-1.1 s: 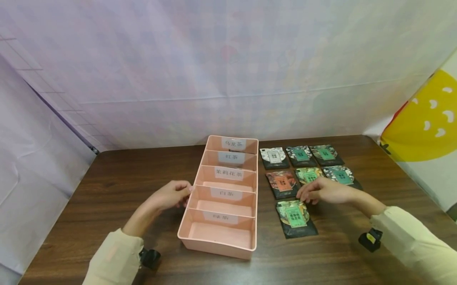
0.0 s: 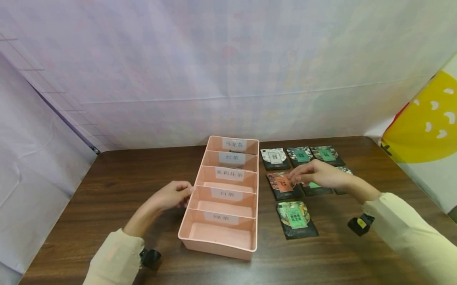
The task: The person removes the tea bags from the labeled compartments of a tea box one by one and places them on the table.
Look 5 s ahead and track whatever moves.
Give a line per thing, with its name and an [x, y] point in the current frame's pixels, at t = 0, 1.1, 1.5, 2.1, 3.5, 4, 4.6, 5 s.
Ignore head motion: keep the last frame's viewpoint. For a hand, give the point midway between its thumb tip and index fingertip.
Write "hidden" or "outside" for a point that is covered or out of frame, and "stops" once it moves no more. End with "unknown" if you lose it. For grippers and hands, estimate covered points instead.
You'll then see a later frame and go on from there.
right hand: [297, 177] [279, 165] [274, 161] [268, 156] [262, 156] [262, 153] [262, 150] [265, 145]

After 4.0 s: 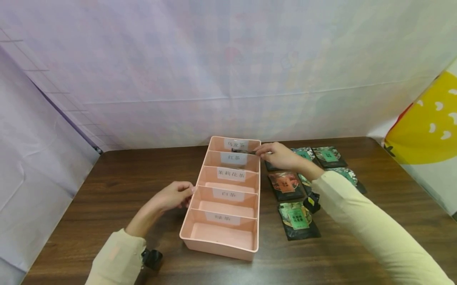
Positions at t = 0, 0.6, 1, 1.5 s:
gray tea bag with green label: [244, 151] [244, 149] [246, 147] [248, 142]
right hand: [263, 154] [264, 150] [267, 145] [271, 136]

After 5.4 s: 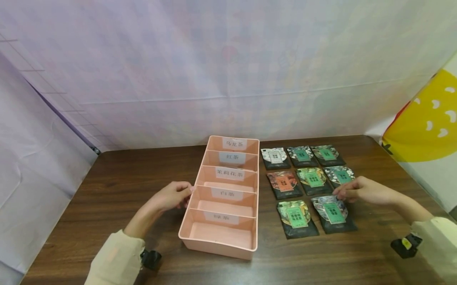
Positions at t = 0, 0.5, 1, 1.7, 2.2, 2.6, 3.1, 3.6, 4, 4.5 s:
right hand: [340, 193] [338, 189] [324, 177] [301, 165] [282, 159] [266, 156] [246, 163] [244, 171] stops

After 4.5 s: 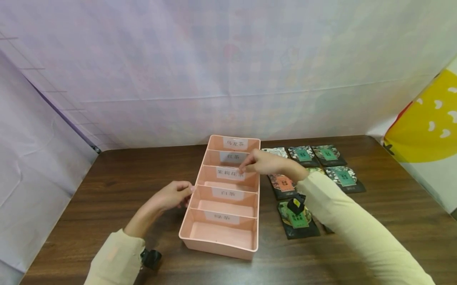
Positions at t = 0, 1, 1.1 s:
right hand: [247, 169] [253, 163] [254, 162]

